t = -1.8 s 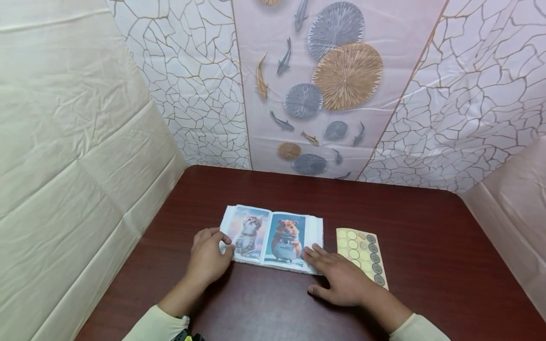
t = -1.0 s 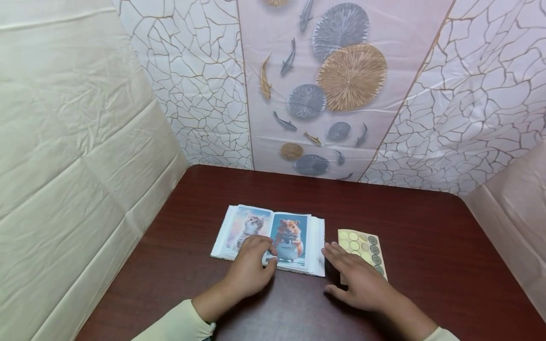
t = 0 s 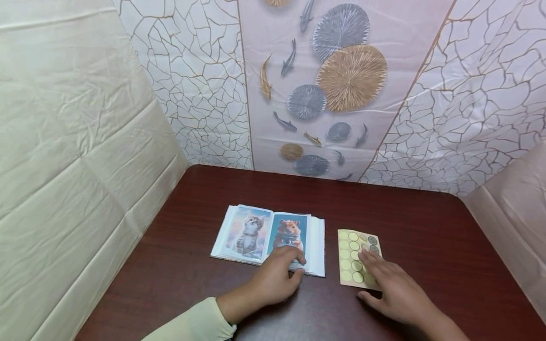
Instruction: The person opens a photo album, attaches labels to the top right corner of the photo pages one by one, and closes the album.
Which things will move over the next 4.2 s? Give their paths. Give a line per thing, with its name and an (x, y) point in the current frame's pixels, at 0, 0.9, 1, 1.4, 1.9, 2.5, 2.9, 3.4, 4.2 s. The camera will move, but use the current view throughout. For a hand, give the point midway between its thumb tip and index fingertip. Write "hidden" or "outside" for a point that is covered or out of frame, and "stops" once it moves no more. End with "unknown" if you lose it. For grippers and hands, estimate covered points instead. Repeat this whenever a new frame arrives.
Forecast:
left hand: (308, 266) (325, 271) (328, 271) (339, 271) (343, 266) (348, 258) (351, 256) (353, 257) (354, 261)
right hand: (363, 272) (372, 269) (371, 268) (371, 268) (373, 266) (373, 268) (373, 269) (372, 272) (377, 257)

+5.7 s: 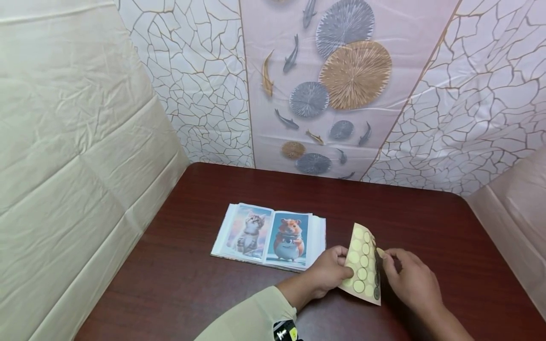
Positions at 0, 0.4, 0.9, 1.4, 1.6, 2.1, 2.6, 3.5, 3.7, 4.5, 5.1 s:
round gold sticker: (381, 253) (382, 253) (373, 259) (369, 263) (368, 263) (366, 263) (365, 264) (366, 249) (364, 246) (350, 235) (342, 232)
left hand: (358, 266) (357, 263) (355, 261) (358, 260) (357, 259) (351, 259) (346, 262) (312, 251) (307, 251) (282, 256) (276, 259)
right hand: (389, 254) (391, 256) (379, 259) (375, 263) (374, 263) (372, 263) (371, 262) (373, 249) (370, 245) (358, 237) (350, 233)

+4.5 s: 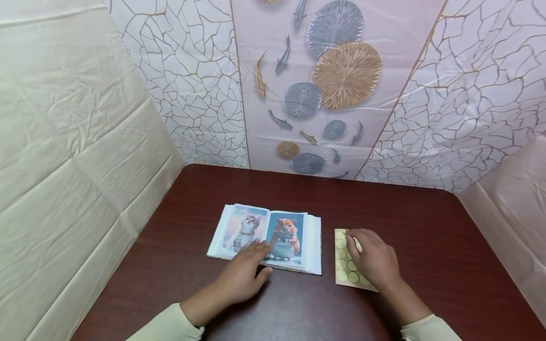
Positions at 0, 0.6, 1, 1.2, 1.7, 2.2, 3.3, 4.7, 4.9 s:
round gold sticker: (345, 233) (337, 230) (322, 226) (317, 223) (308, 219) (301, 217) (288, 212) (275, 210) (274, 210)
right hand: (352, 235) (344, 231) (330, 227) (325, 224) (315, 220) (308, 218) (294, 213) (283, 213) (282, 212)

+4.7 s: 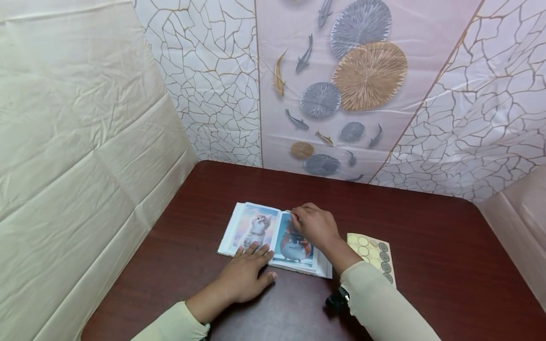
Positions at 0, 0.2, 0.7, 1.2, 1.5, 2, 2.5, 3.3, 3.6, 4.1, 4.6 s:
round gold sticker: (288, 211) (287, 211) (284, 211) (281, 212) (279, 213) (278, 214) stops
right hand: (296, 214) (295, 214) (293, 214) (289, 214) (287, 214) (286, 213) (286, 215) (286, 216) stops

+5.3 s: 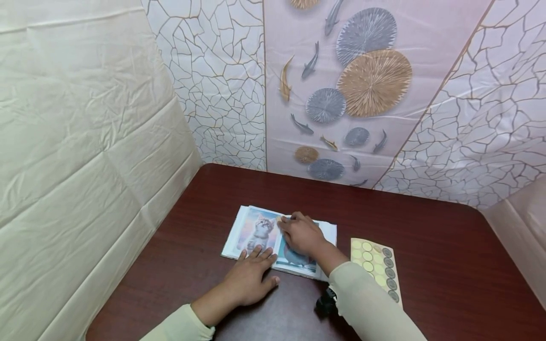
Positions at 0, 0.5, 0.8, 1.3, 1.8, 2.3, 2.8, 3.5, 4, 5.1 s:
right hand: (285, 226) (286, 230) (285, 223) (281, 225) (291, 233) (308, 237) (328, 245) (344, 250) (359, 258) (379, 276)

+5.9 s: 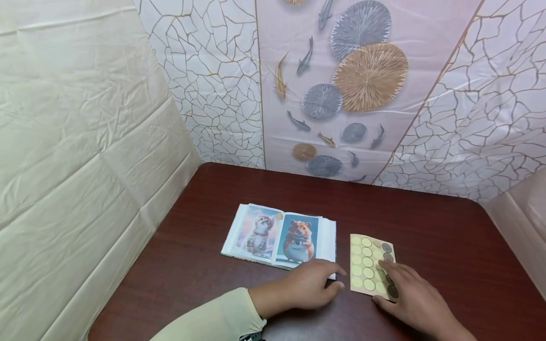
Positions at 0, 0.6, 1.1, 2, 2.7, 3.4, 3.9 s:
left hand: (348, 278) (358, 278) (356, 266) (364, 268) stops
right hand: (381, 277) (380, 277) (382, 275) (382, 276) (383, 273) (388, 248) (390, 244)

